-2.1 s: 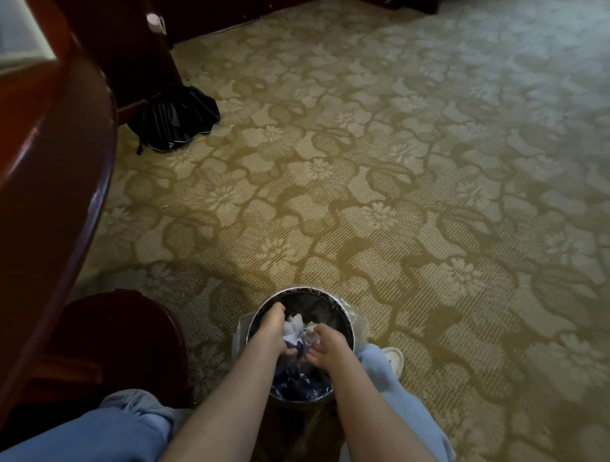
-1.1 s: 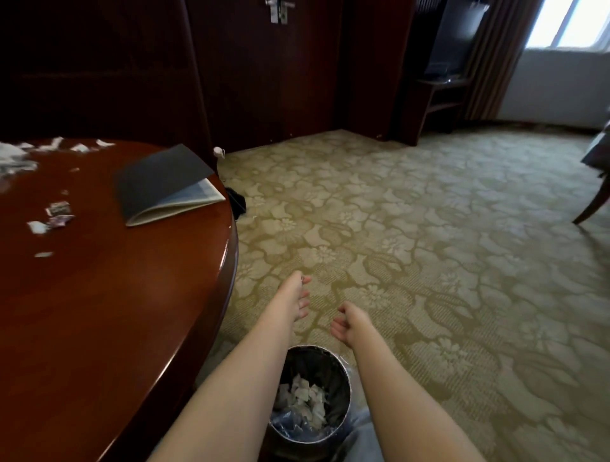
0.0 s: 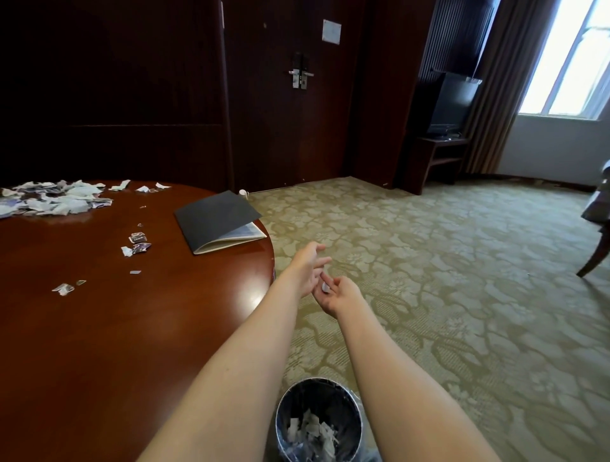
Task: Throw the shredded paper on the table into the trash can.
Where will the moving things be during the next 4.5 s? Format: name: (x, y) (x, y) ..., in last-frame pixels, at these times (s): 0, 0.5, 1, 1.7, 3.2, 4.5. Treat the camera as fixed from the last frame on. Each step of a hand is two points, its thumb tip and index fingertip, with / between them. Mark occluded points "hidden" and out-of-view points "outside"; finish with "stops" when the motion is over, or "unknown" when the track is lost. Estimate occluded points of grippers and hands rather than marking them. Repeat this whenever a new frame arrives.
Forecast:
handful of white paper scraps: (76, 198) (76, 198) (76, 198) (76, 198) (71, 201) (77, 253)
left hand: (319, 249)/(327, 249) (315, 305)/(323, 313) (322, 286)/(330, 295) (225, 206)/(242, 211) outside (96, 257)/(60, 222)
right hand: (330, 278)/(315, 272) (344, 353)/(341, 355) (352, 334)/(343, 344) (295, 231)/(284, 230) (60, 202)/(62, 187) (61, 244)/(46, 250)

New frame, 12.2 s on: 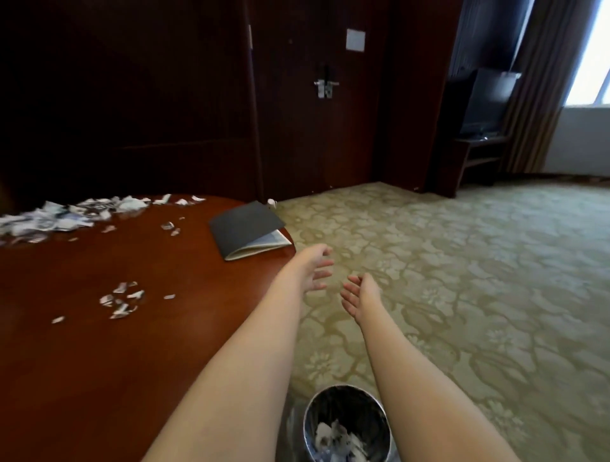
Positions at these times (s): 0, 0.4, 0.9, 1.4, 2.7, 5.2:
left hand: (332, 252)/(338, 254) (211, 218)/(225, 214) (72, 208)/(81, 207) (63, 213)/(70, 216) (53, 203)/(55, 207) unknown
right hand: (357, 279)/(343, 278) (287, 231)/(279, 229) (172, 209)/(172, 210) (155, 201)/(151, 198) (66, 227)/(68, 216) unknown

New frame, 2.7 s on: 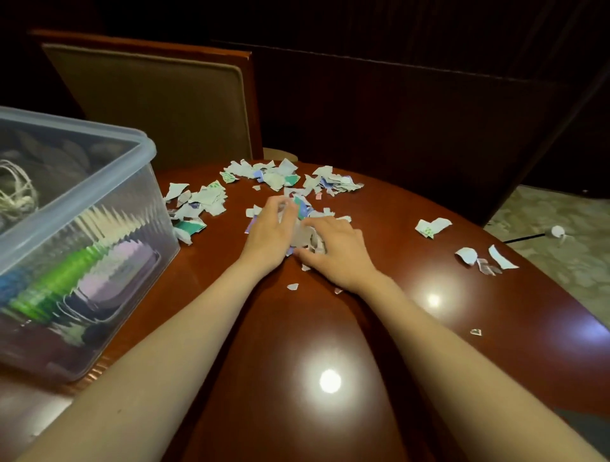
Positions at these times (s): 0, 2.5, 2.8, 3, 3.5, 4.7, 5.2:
handful of white and green paper scraps: (300, 221) hidden hidden hidden hidden outside outside

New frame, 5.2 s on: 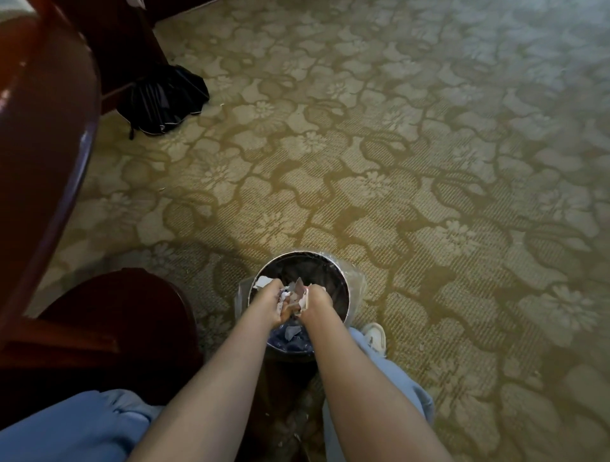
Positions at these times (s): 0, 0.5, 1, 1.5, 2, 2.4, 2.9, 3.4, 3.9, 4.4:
left hand: (284, 291)/(292, 292) (290, 292)/(293, 296) (284, 285)/(285, 295) (273, 278)/(278, 277) (280, 205)/(289, 215) (84, 68)/(89, 79) unknown
right hand: (299, 287)/(305, 287) (305, 292)/(297, 296) (306, 287)/(307, 299) (327, 292)/(322, 294) (348, 236)/(328, 228) (292, 163)/(273, 166) unknown

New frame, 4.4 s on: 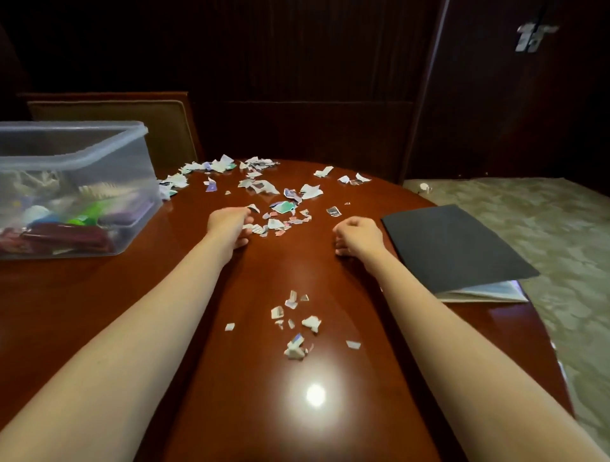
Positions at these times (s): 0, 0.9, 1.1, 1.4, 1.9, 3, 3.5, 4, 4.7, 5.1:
pile of multicolored torn paper: (257, 189) (257, 189) (257, 189) (226, 183) (226, 184) (230, 197) (228, 201) (234, 198) (254, 227) (250, 225)
left hand: (247, 210)/(249, 209) (200, 165)/(196, 164) (190, 163)/(184, 163) (187, 173)/(170, 166) (215, 161)/(206, 162) (184, 164)/(169, 171) (195, 147)/(191, 149) (221, 159)/(223, 162) (248, 170)/(257, 175) (233, 157)/(234, 159)
right hand: (341, 225)/(333, 228) (255, 181)/(261, 171) (243, 176)/(246, 168) (243, 162)/(242, 158) (247, 158)/(244, 157) (266, 154)/(269, 152) (251, 153)/(251, 148) (238, 165)/(237, 159) (264, 159)/(272, 152) (251, 176)/(244, 176)

